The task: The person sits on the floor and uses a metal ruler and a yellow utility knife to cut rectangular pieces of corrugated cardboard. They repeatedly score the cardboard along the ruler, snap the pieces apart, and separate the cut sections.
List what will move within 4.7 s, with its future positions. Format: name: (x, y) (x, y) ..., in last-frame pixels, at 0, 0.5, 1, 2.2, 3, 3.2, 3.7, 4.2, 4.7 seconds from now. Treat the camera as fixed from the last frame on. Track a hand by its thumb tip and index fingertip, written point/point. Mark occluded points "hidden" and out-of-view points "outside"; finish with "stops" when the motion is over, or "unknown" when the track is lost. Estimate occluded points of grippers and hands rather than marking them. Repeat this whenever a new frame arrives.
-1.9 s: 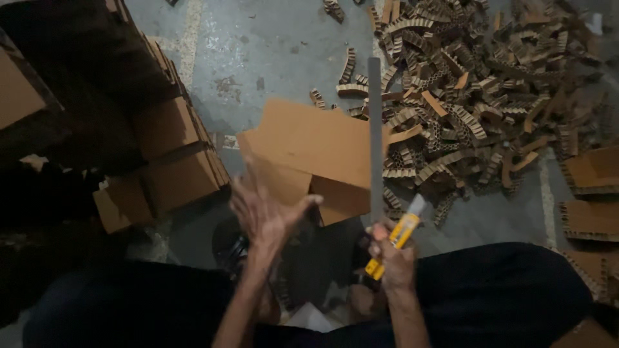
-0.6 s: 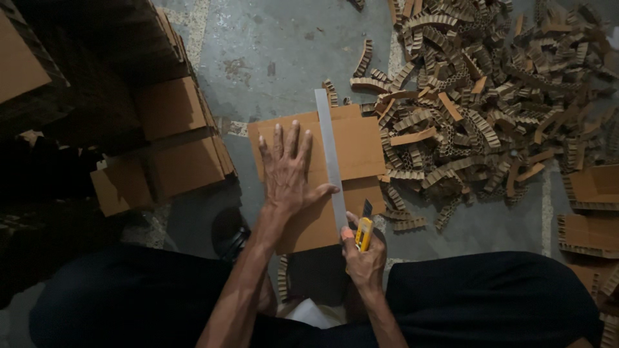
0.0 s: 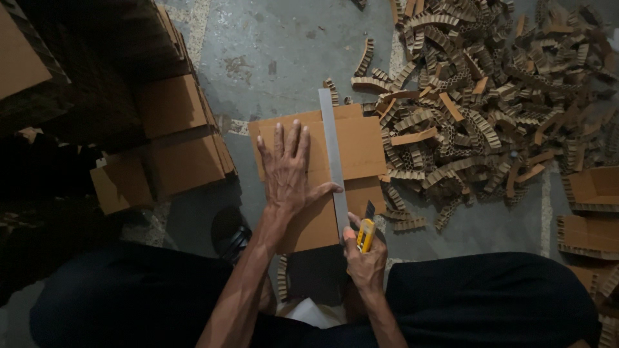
metal ruler: (335, 167) (333, 167) (334, 168) (333, 159) (336, 154) (338, 162) (345, 171) (360, 162) (350, 163)
yellow utility knife: (366, 233) (366, 233) (366, 232) (356, 154) (350, 145) (358, 188) (381, 212) (344, 166) (318, 151)
left hand: (341, 195)/(303, 131) (342, 194)/(305, 132) (342, 192)/(327, 140) (330, 195)/(326, 136) (336, 193)/(330, 135) (337, 192)/(329, 135) (340, 209)/(325, 154) (331, 267)/(320, 178) (332, 266)/(321, 176)
right hand: (347, 232)/(351, 217) (347, 233)/(350, 217) (347, 232)/(349, 216) (352, 175)/(357, 162) (347, 173)/(353, 175) (353, 206)/(359, 207) (365, 213)/(378, 206) (356, 170)/(364, 148) (342, 151)/(348, 130)

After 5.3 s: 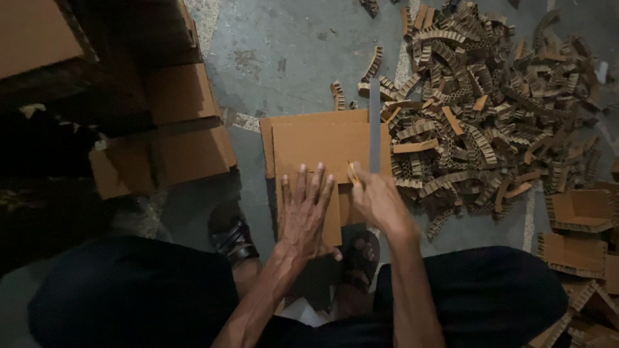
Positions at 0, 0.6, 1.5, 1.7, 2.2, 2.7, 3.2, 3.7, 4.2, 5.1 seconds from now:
L-shaped honeycomb cardboard piece: (325, 173) (325, 173) (269, 155) (302, 159) (316, 232) (319, 245) (322, 252) (323, 262) (329, 255) (356, 260)
metal ruler: (374, 164) (375, 172) (354, 159) stops
yellow utility knife: (353, 176) (397, 213) (388, 207) (413, 221) stops
left hand: (336, 263)/(329, 178) (339, 263)/(320, 182) (247, 215)/(252, 209) (292, 228)/(282, 214) (298, 222)/(278, 191) (319, 244)/(300, 219) (325, 256)/(306, 229) (327, 260)/(314, 217) (335, 260)/(327, 222) (338, 312)/(344, 276)
right hand: (367, 188)/(358, 178) (376, 207)/(387, 196) (365, 203)/(388, 187) (364, 229)/(365, 199) (405, 226)/(393, 214) (371, 230)/(369, 205) (374, 224)/(358, 234) (393, 236)/(357, 237) (358, 235)/(341, 232) (380, 293)/(376, 246)

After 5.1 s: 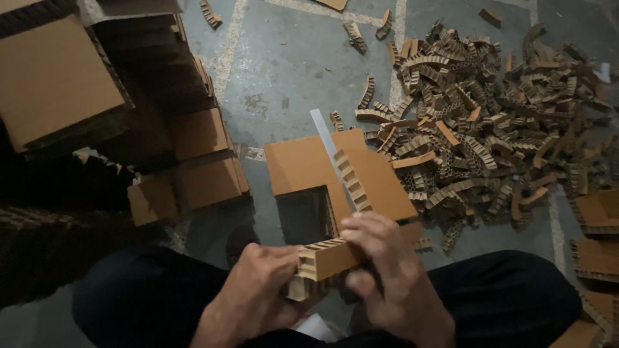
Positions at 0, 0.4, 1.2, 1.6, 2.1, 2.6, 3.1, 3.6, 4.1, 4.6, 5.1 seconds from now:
L-shaped honeycomb cardboard piece: (334, 246) (344, 244) (350, 244) (350, 252) (349, 253) (357, 248) (352, 251) (362, 251) (350, 237) (362, 227) (349, 227)
narrow honeycomb cardboard strip: hidden hidden (375, 221) (338, 220) (345, 218) (425, 186) (397, 181) (492, 175) (506, 174) hidden hidden
left hand: (322, 297)/(326, 263) (326, 304)/(320, 291) (348, 310)/(347, 277) (334, 302)/(352, 274) (339, 294)/(351, 275) (339, 294)/(352, 269) (328, 296)/(348, 268) (331, 297)/(345, 269) (331, 276)/(320, 241) (348, 235)/(335, 205) (340, 248)/(323, 241)
right hand: (348, 268)/(347, 230) (334, 284)/(328, 241) (389, 195)/(375, 209) (376, 268)/(384, 214) (361, 256)/(377, 229) (433, 210)/(423, 232) (427, 248)/(414, 226) (482, 231)/(444, 232) (431, 244)/(454, 177) (385, 240)/(401, 194) (388, 214)/(375, 188)

